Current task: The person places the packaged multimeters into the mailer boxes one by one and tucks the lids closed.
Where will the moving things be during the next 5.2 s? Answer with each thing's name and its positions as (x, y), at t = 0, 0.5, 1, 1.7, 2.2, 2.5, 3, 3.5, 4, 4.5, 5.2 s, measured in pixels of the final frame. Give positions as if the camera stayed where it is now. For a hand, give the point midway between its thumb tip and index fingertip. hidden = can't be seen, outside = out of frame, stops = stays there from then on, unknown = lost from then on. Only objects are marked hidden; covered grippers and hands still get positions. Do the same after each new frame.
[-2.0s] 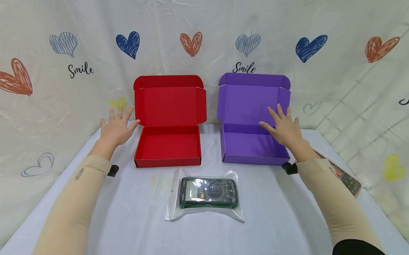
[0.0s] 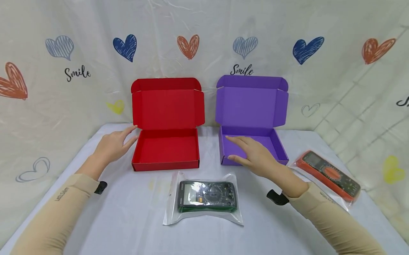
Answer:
green and black multimeter in plastic bag: (206, 197) (206, 197) (206, 197) (206, 197) (205, 196) (204, 196) (203, 192) (202, 181) (197, 170) (192, 159) (187, 148)
left hand: (140, 133) (138, 137) (142, 140) stops
right hand: (233, 149) (215, 167) (204, 189) (200, 201) (199, 202) (199, 203) (198, 198) (198, 188) (194, 176) (188, 165) (183, 152)

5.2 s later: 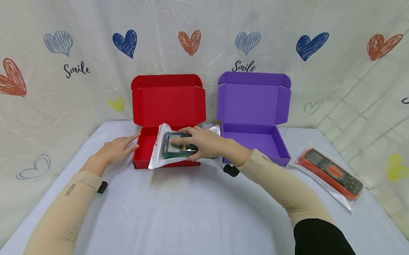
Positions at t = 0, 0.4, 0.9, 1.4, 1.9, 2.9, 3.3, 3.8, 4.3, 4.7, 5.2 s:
green and black multimeter in plastic bag: (188, 146) (185, 142) (182, 141) (180, 140) (175, 139) (171, 144) (173, 145) stops
right hand: (185, 150) (182, 146) (180, 144) (177, 142) (171, 142) (168, 146) (169, 149) stops

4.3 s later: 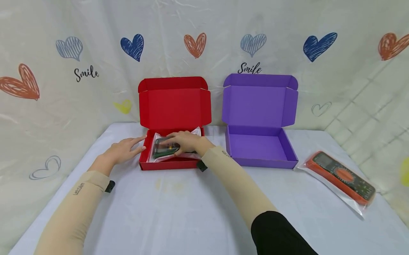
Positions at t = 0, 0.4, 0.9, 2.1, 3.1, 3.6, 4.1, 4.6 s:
left hand: (150, 144) (150, 144) (149, 144) (150, 142) (150, 113) (137, 107) (144, 110) (147, 109)
right hand: (172, 151) (173, 152) (173, 153) (176, 151) (202, 112) (215, 104) (217, 107) (214, 109)

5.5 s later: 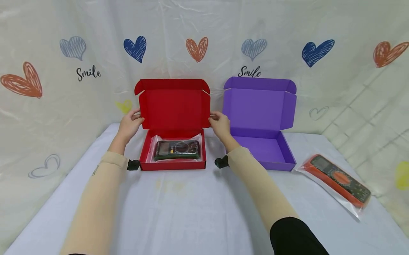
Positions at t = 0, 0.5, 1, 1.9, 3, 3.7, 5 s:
red mailer box: (174, 131) (173, 132) (172, 133) (172, 135) (172, 138) (171, 142) (172, 143)
left hand: (146, 112) (144, 114) (144, 117) (144, 120) (142, 122) stops
right hand: (215, 116) (214, 116) (211, 119) (210, 123) (209, 128) (210, 131) (216, 130)

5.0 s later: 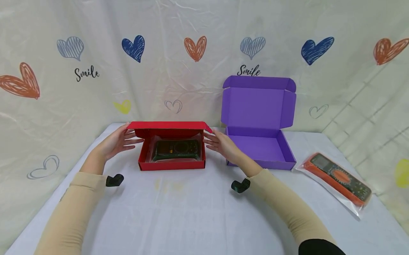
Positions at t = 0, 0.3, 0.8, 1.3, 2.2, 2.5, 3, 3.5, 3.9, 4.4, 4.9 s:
left hand: (141, 124) (141, 125) (142, 131) (145, 133) (147, 140) (149, 143) (149, 144) (151, 146) (154, 148) (155, 150) (155, 151)
right hand: (215, 129) (214, 127) (209, 132) (207, 140) (204, 150) (203, 153) (202, 154) (200, 155) stops

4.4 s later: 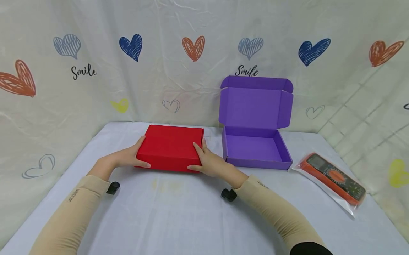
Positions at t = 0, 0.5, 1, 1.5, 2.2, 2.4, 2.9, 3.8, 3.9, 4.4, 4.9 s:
left hand: (153, 150) (153, 150) (153, 151) (151, 151) (140, 163) (141, 163) (139, 165) (137, 166) (137, 166) (140, 167) (141, 161)

